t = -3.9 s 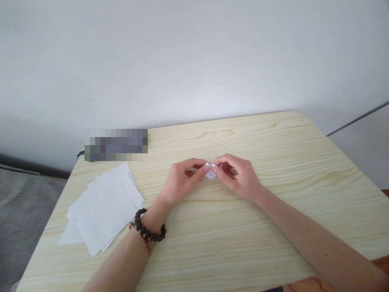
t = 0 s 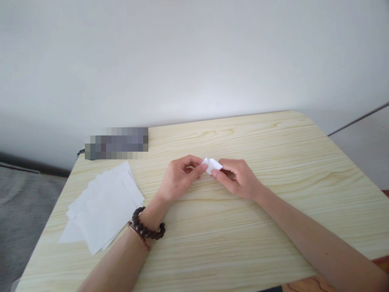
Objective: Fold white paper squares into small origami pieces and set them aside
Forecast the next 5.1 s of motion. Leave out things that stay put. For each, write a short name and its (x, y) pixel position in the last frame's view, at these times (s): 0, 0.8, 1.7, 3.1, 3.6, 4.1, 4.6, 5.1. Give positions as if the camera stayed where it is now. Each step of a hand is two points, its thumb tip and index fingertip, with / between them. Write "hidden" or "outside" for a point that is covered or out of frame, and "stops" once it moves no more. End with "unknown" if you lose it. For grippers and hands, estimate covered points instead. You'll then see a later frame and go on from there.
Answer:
left hand: (209, 167)/(207, 168) (210, 167)/(208, 169) (205, 159)/(204, 160) (202, 162)/(195, 153) (207, 173)/(196, 169) (207, 173)/(198, 174) (203, 168)/(197, 166) (205, 169)/(194, 168)
right hand: (213, 172)/(221, 181) (213, 168)/(213, 171) (218, 160)/(218, 161) (211, 170)/(215, 165) (212, 171)/(213, 167) (213, 175)/(212, 173) (215, 170)/(213, 172) (215, 168)/(216, 171)

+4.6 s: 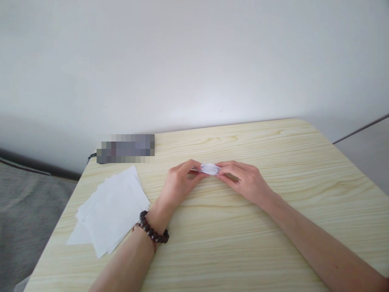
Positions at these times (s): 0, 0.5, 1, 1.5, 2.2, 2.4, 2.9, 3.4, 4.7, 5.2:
small white origami paper boat: (210, 169) (210, 170) (212, 173) (210, 173) (210, 175) (211, 174) (209, 173) (207, 170) (210, 180) (214, 177)
left hand: (208, 174)/(202, 171) (209, 175)/(199, 174) (206, 171)/(204, 169) (202, 170)/(208, 169) (207, 175)/(207, 176) (206, 176)/(206, 175) (202, 173)/(207, 171) (198, 172)/(201, 168) (213, 181)/(212, 182) (210, 177)/(213, 181)
right hand: (220, 176)/(217, 177) (220, 174)/(221, 177) (218, 173)/(220, 168) (217, 171)/(219, 173) (213, 175)/(218, 176) (216, 173)/(219, 175) (217, 173)/(215, 174) (227, 168)/(224, 170) (219, 180)/(219, 187) (220, 177)/(218, 181)

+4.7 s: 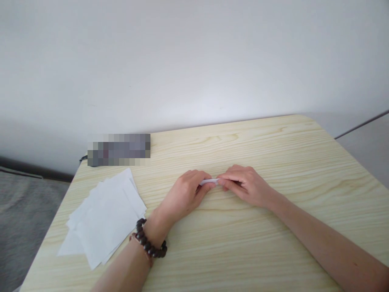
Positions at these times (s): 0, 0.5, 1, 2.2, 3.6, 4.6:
left hand: (213, 183)/(213, 184) (211, 179)/(213, 182) (211, 181)/(211, 182) (213, 182)/(214, 189) (203, 176)/(207, 178) (202, 179)/(209, 174)
right hand: (220, 182)/(219, 189) (221, 179)/(218, 182) (219, 183)/(219, 183) (220, 180)/(221, 191) (225, 177)/(223, 180) (222, 177)/(219, 177)

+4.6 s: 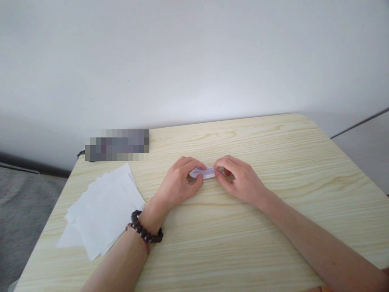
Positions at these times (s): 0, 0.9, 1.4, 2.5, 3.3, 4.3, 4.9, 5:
small white origami paper boat: (205, 173) (207, 171) (207, 169) (206, 166) stops
left hand: (199, 175)/(207, 170) (201, 173)/(206, 171) (199, 169)/(202, 170) (198, 166)/(201, 168) (199, 164)/(201, 164) (200, 166)/(204, 163) (200, 164)/(201, 163) (200, 162)/(201, 163)

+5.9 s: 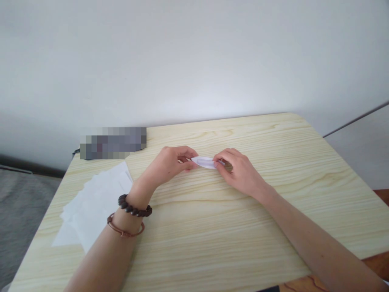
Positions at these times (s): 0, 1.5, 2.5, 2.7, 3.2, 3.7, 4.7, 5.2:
small white origami paper boat: (204, 162) (205, 168) (207, 164) (205, 161) (210, 158) (280, 126) (294, 121) (294, 121)
left hand: (196, 165)/(198, 160) (197, 165)/(197, 165) (198, 164)/(197, 160) (197, 161)/(195, 152) (196, 162)/(195, 161) (201, 160)/(203, 158) (202, 161)/(206, 153) (132, 202)/(126, 177)
right hand: (218, 163)/(213, 164) (215, 171)/(216, 171) (217, 161)/(215, 158) (218, 160)/(215, 158) (225, 152)/(222, 151) (291, 126)/(289, 125) (248, 149)/(245, 142) (210, 163)/(206, 159)

